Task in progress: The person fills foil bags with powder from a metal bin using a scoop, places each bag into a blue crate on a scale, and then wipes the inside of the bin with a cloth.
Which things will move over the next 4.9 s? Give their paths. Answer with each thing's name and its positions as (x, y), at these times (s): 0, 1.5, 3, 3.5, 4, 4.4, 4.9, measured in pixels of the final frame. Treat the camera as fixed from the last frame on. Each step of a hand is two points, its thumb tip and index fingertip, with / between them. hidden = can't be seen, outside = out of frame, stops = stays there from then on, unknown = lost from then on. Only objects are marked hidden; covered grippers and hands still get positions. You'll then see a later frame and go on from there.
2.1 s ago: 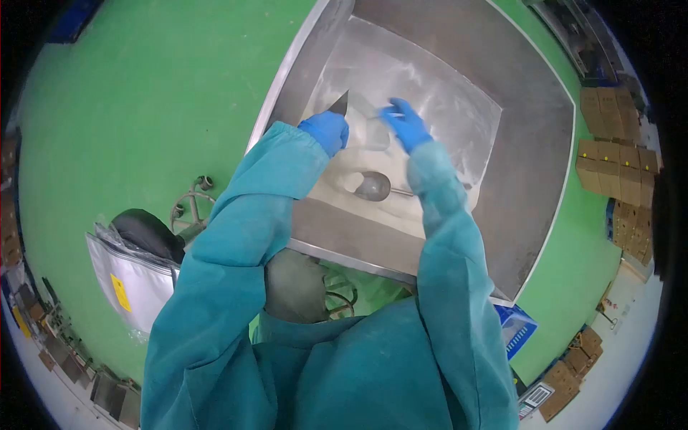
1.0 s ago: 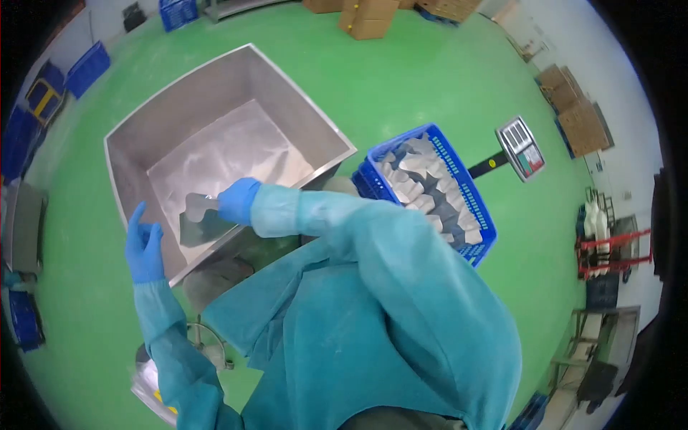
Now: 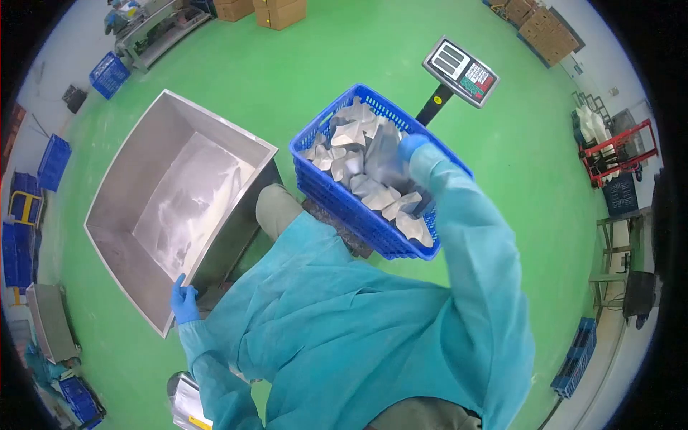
metal scoop: (209, 248) (209, 248) (209, 248) (209, 248) (204, 257) (206, 272) (185, 242)
left hand: (190, 287)/(183, 275) (352, 180)/(350, 180) (199, 182)/(227, 178) (133, 302)/(123, 317) (147, 302)/(138, 308) stops
right hand: (401, 143)/(405, 143) (398, 164)/(396, 163) (218, 165)/(222, 155) (209, 201)/(212, 192) (207, 245)/(212, 236) (206, 264)/(212, 260) (192, 230)/(201, 226)

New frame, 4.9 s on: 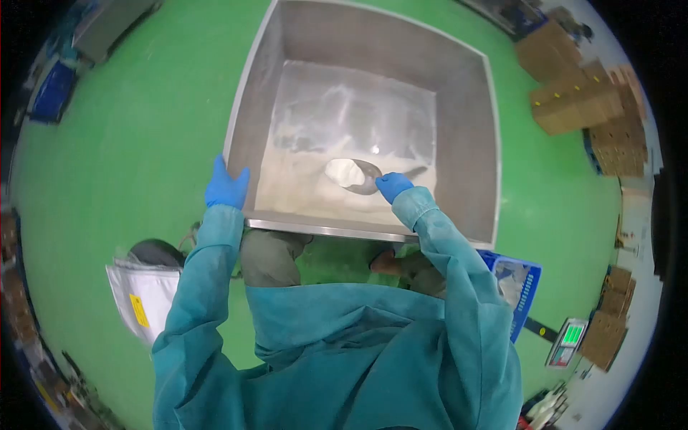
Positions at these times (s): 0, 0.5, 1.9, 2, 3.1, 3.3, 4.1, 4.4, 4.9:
metal scoop: (356, 176) (476, 250) (519, 308) (517, 304) (318, 195) (332, 190) (505, 281) (509, 336) (503, 332)
silver foil bag with yellow label: (142, 301) (142, 301) hidden hidden (149, 300) (147, 302) (162, 313) (172, 317) (194, 319)
left hand: (246, 171)/(221, 156) (242, 246)/(222, 230) (264, 302)/(259, 302) (263, 302)/(258, 303) (185, 342)/(179, 343) (179, 342)/(180, 341) (189, 327)/(183, 330) (200, 324)/(194, 326) (223, 311)/(218, 311)
right hand: (377, 181)/(382, 188) (487, 277)/(480, 281) (524, 316)/(521, 313) (521, 313)/(518, 309) (330, 192)/(333, 193) (351, 189)/(356, 191) (495, 300)/(493, 299) (516, 345)/(516, 344) (500, 345)/(497, 345)

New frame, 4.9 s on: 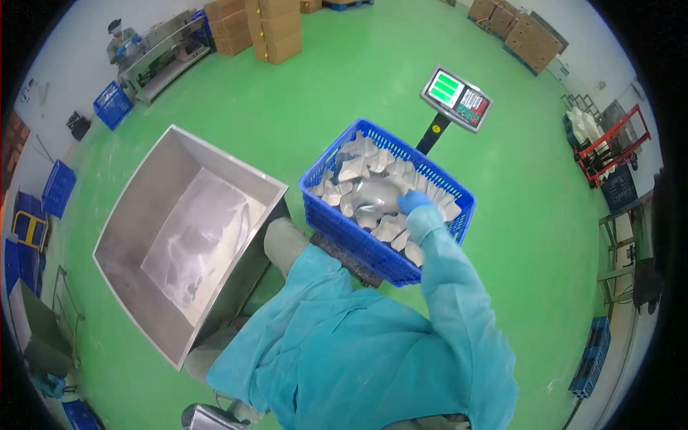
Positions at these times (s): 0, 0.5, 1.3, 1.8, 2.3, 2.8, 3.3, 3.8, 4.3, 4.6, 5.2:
metal scoop: (378, 197) (361, 211) (371, 225) (354, 210) (358, 186) (183, 258) (184, 264) (185, 311) (176, 332) (180, 343) (170, 341)
silver foil bag with yellow label: (215, 421) (194, 397) (246, 283) (202, 312) (177, 321) (148, 322) (172, 318) (197, 283) (185, 304) (182, 309) (168, 318)
left hand: (220, 404)/(218, 406) (200, 382)/(198, 382) (307, 328)/(304, 326) (204, 332)/(196, 326) (187, 354)/(179, 347) (165, 351)/(144, 345) (179, 341)/(178, 337) (172, 314)/(178, 315) (163, 337)/(171, 338) (167, 349)/(178, 350) (157, 350)/(166, 351)
right hand: (400, 200)/(405, 201) (369, 214)/(374, 213) (267, 329)/(264, 323) (357, 217)/(358, 210) (377, 202)/(383, 204) (209, 250)/(216, 246) (209, 272)/(220, 268) (245, 254)/(244, 249) (378, 184)/(381, 183) (376, 183)/(379, 182) (219, 225)/(216, 224)

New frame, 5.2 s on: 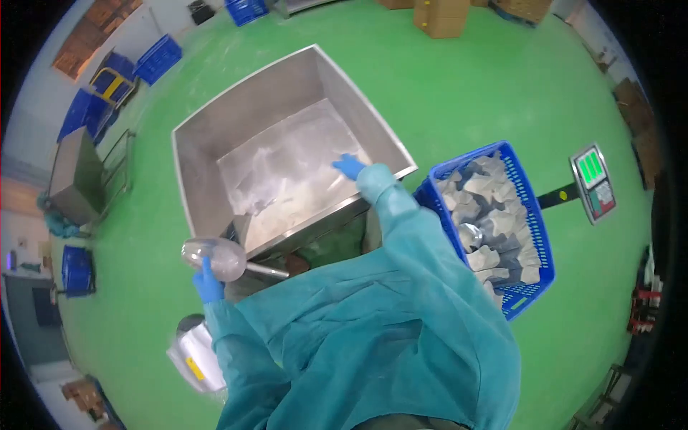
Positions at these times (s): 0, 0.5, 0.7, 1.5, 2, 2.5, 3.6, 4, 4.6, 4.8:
metal scoop: (219, 259) (228, 226) (230, 210) (327, 158) (319, 148) stops
silver foil bag with yellow label: (229, 233) (245, 204) (247, 187) (207, 211) (207, 192) (218, 192) (223, 197) (224, 200) (227, 203) (231, 200)
left hand: (200, 260)/(208, 264) (216, 222)/(224, 229) (213, 215)/(230, 222) (194, 229)/(192, 220) (200, 202)/(195, 197) (206, 204)/(204, 199) (210, 207)/(210, 200) (210, 208)/(211, 202) (210, 210)/(212, 205) (212, 204)/(211, 200)
right hand: (330, 167)/(326, 163) (262, 233)/(272, 256) (248, 231)/(268, 230) (336, 157)/(346, 156) (317, 179)/(313, 170) (275, 243)/(265, 232) (281, 229)/(277, 225) (352, 172)/(353, 157) (337, 189)/(336, 177) (343, 183)/(336, 166)

